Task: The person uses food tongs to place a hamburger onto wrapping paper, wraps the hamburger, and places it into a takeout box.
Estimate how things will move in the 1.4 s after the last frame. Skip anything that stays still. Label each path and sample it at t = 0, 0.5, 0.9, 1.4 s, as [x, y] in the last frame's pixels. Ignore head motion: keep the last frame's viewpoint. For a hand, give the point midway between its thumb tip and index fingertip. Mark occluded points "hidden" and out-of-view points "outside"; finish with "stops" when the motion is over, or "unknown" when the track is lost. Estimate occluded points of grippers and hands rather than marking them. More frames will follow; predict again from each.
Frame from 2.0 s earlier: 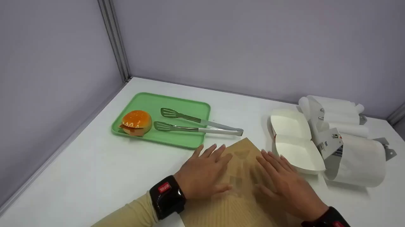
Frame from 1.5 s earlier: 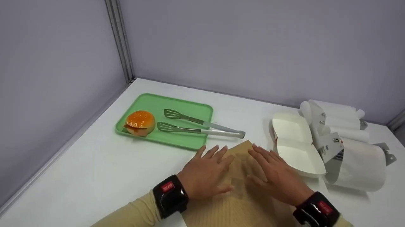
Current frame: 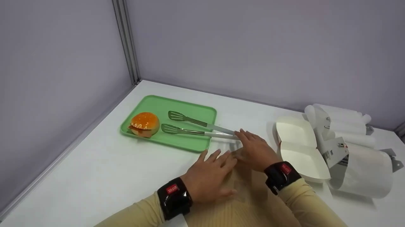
left hand: [236, 173] [236, 172] [231, 170] [226, 167]
right hand: [234, 143] [234, 140] [232, 135] [227, 134]

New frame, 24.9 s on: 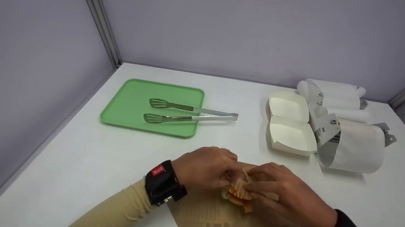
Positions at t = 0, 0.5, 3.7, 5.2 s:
brown wrapping paper: [237, 198] [237, 198] [242, 193] [244, 188]
left hand: [230, 179] [241, 186] [241, 180] [245, 179]
right hand: [246, 191] [244, 195] outside [252, 179]

